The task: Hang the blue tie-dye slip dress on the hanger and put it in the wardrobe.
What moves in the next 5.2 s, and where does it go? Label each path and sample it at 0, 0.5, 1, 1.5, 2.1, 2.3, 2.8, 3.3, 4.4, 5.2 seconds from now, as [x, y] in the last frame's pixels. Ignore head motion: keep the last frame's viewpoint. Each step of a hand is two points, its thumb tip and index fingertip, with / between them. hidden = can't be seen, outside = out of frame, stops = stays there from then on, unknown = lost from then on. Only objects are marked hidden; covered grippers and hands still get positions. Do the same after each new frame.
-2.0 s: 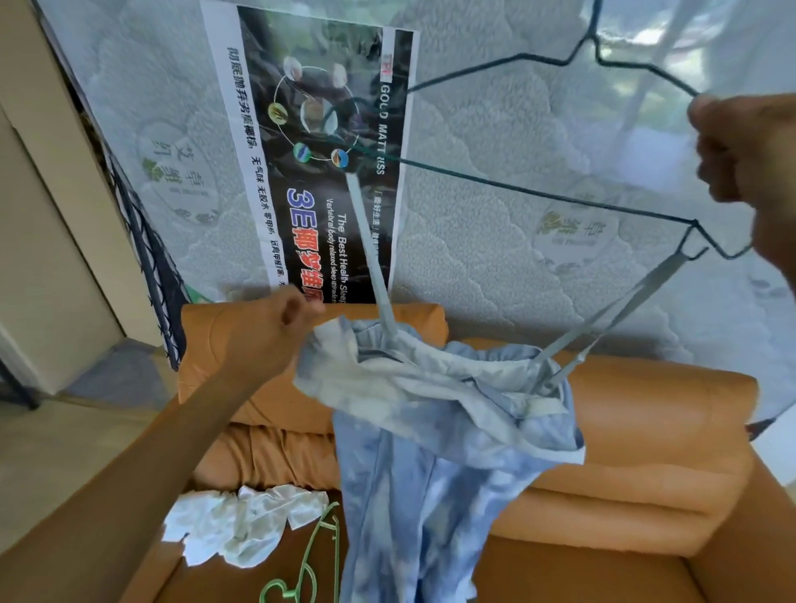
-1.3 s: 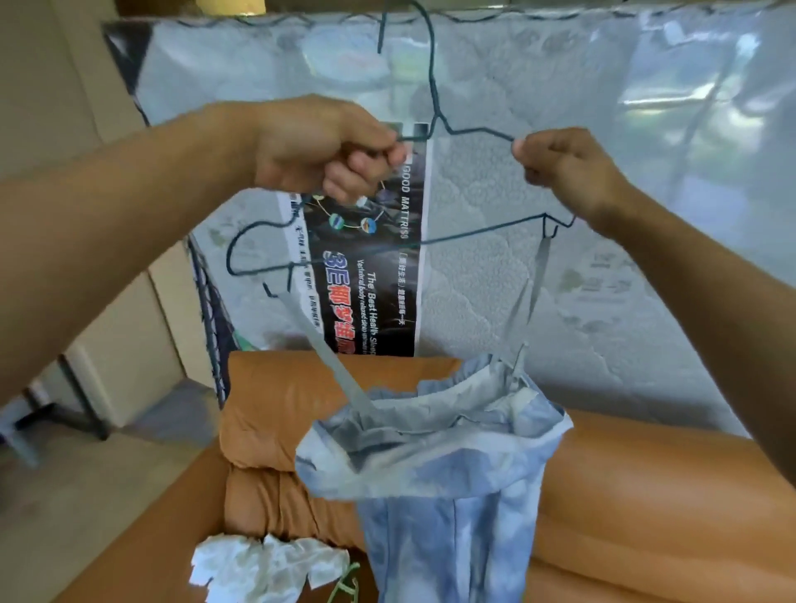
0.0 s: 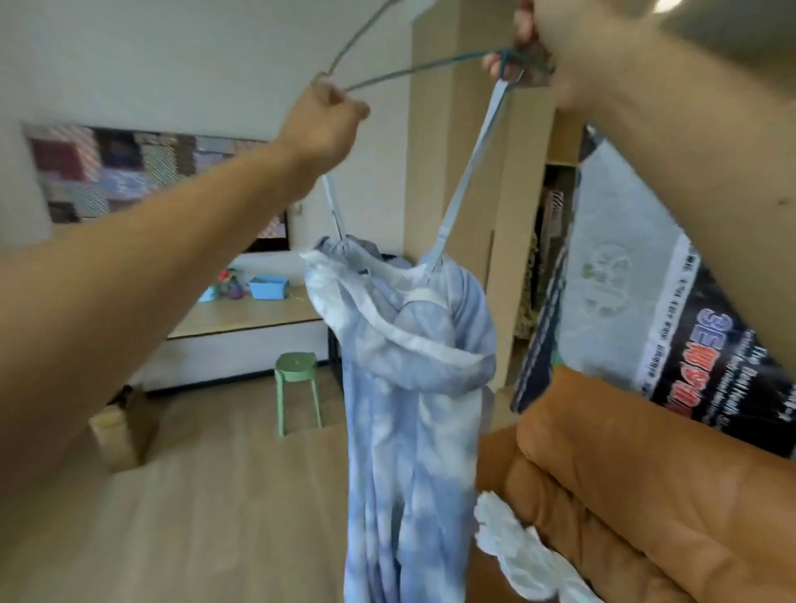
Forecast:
blue tie-dye slip dress: [408, 435] [214, 453] [242, 342] [276, 290] [349, 265] [372, 263] [416, 260] [461, 259] [552, 244] [565, 233]
dark green wire hanger: [423, 31] [240, 184] [256, 210] [291, 216] [371, 216] [393, 218] [438, 216] [489, 215] [568, 209] [567, 203]
left hand: [369, 108]/[362, 119] [178, 175]/[191, 194] [240, 211]/[251, 221] [267, 228]/[277, 234] [359, 228]/[365, 233] [381, 230]/[387, 234] [428, 228]/[432, 231] [474, 228]/[476, 230] [560, 221]/[562, 220] [555, 219]/[558, 219]

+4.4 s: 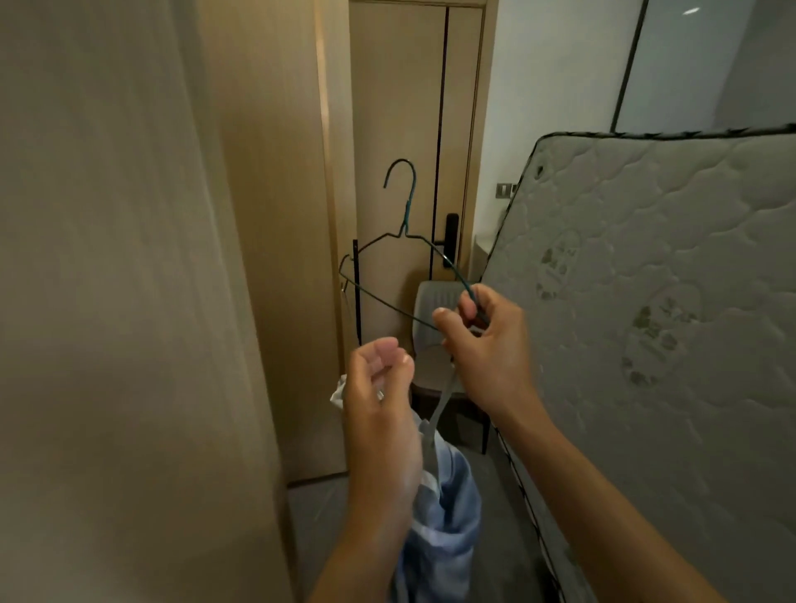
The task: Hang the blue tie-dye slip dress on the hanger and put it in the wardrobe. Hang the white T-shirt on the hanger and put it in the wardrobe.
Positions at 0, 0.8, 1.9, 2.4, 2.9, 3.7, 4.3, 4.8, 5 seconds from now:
blue tie-dye slip dress: [443, 522] [324, 334] [79, 274] [23, 288] [84, 317] [116, 324] hidden hidden hidden
dark green wire hanger: [404, 267] [259, 202] outside outside outside hidden hidden hidden hidden
left hand: [401, 354]/[405, 339] [249, 285]/[256, 279] outside outside outside [174, 369]/[173, 370] [476, 454]/[470, 456] [578, 577]/[569, 594] outside
right hand: [443, 302]/[468, 323] [290, 219]/[310, 224] outside/[1, 137] outside outside [139, 377]/[106, 370] [438, 481]/[428, 489] outside outside

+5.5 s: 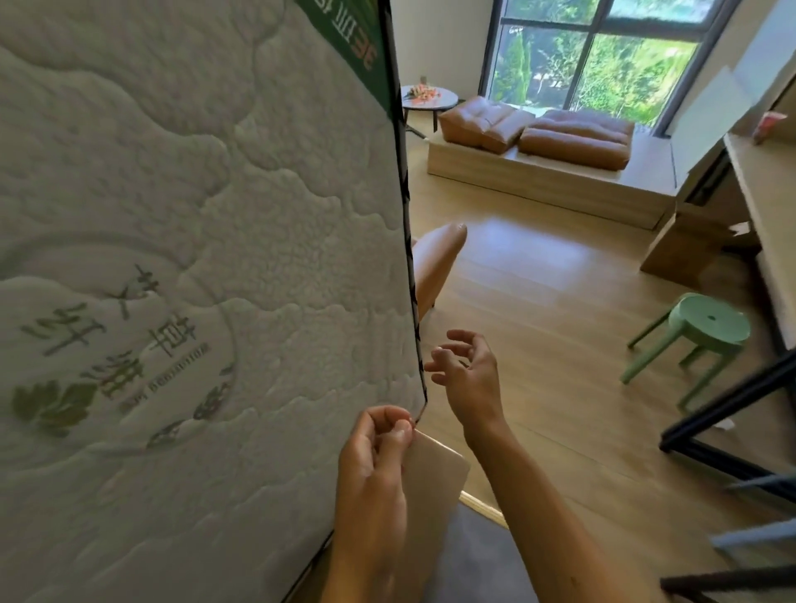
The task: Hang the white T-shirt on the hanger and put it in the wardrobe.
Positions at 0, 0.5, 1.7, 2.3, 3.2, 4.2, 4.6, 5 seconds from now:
left hand: [401, 416]/[414, 422] [450, 321]/[459, 319] [602, 107]/[608, 110] [571, 65]/[570, 72] [428, 67]/[427, 74] [339, 151]/[338, 149] [345, 218]/[345, 221] [365, 267]/[364, 278]
right hand: [439, 343]/[447, 332] [483, 288]/[488, 279] [617, 118]/[618, 115] [577, 79]/[576, 77] [429, 79]/[426, 77] [331, 131]/[329, 131] [325, 192]/[323, 193] [327, 216]/[326, 217]

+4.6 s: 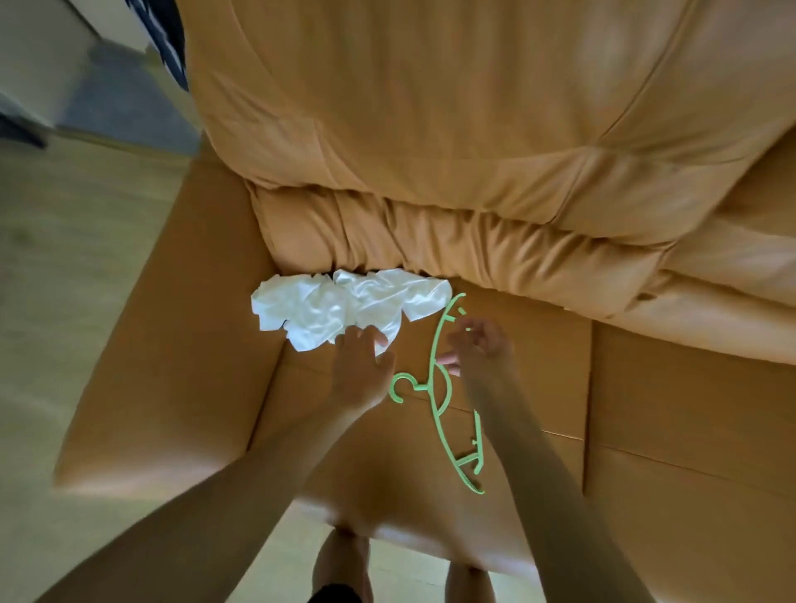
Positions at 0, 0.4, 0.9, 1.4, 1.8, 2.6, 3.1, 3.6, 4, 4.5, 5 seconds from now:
white T-shirt: [346, 305] [346, 305] [371, 291] [612, 127] hidden hidden hidden hidden hidden hidden hidden
left hand: [388, 352]/[384, 346] [351, 343]/[338, 299] [342, 284]/[332, 274] unknown
right hand: [445, 333]/[448, 326] [457, 382]/[456, 372] [446, 337]/[444, 329] [636, 91]/[619, 34] unknown

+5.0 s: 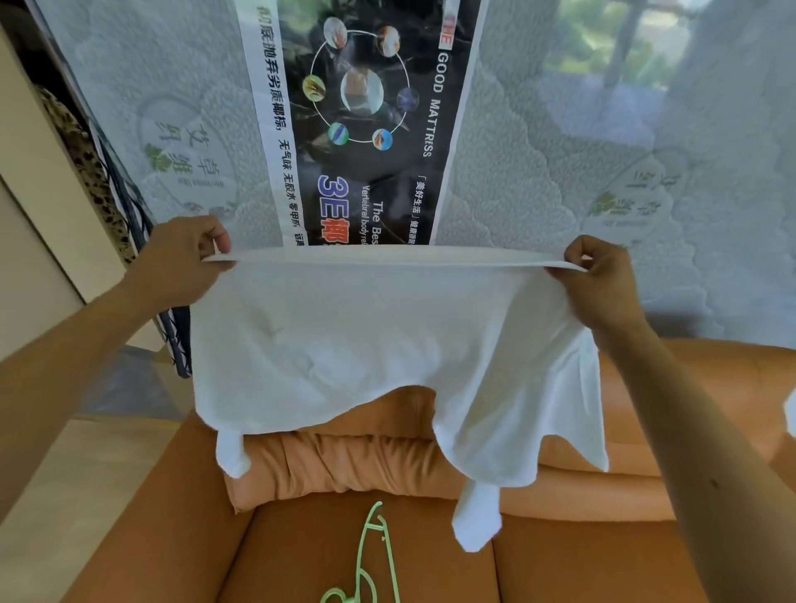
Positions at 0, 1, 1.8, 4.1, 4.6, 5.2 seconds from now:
white T-shirt: [398, 336] [389, 374] [402, 425] [316, 554] [321, 540] [290, 518]
light green plastic hanger: [373, 578] [373, 578] [373, 578] [373, 578] [346, 542] [359, 465]
left hand: [230, 263]/[219, 256] [369, 231]/[364, 237] [360, 306]/[377, 310] [261, 573]/[264, 578] [288, 555]/[285, 574] [265, 453]/[283, 446]
right hand: [543, 266]/[575, 272] [406, 247]/[403, 267] [491, 265]/[490, 236] outside outside [440, 487]/[441, 487]

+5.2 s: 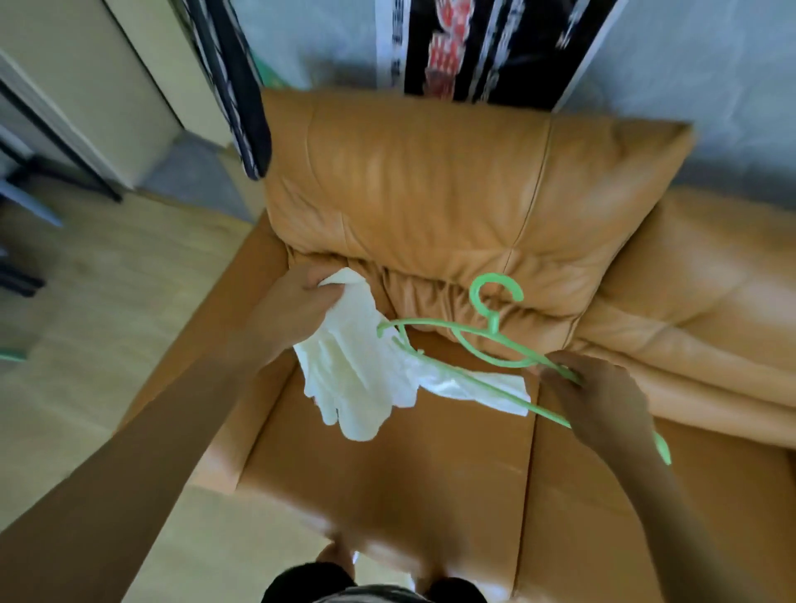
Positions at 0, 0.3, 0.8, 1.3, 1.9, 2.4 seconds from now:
white T-shirt: [361, 361] [354, 308] [349, 217] [414, 223] [432, 241] [443, 236]
light green plastic hanger: [491, 352] [632, 270] [696, 169] [615, 73] [596, 42] outside
left hand: [338, 285]/[359, 282] [314, 159]/[328, 180] outside outside outside outside
right hand: [540, 370]/[539, 369] [739, 298]/[732, 299] outside [779, 126]/[756, 206] [616, 332]/[614, 332] [474, 293]/[466, 300]

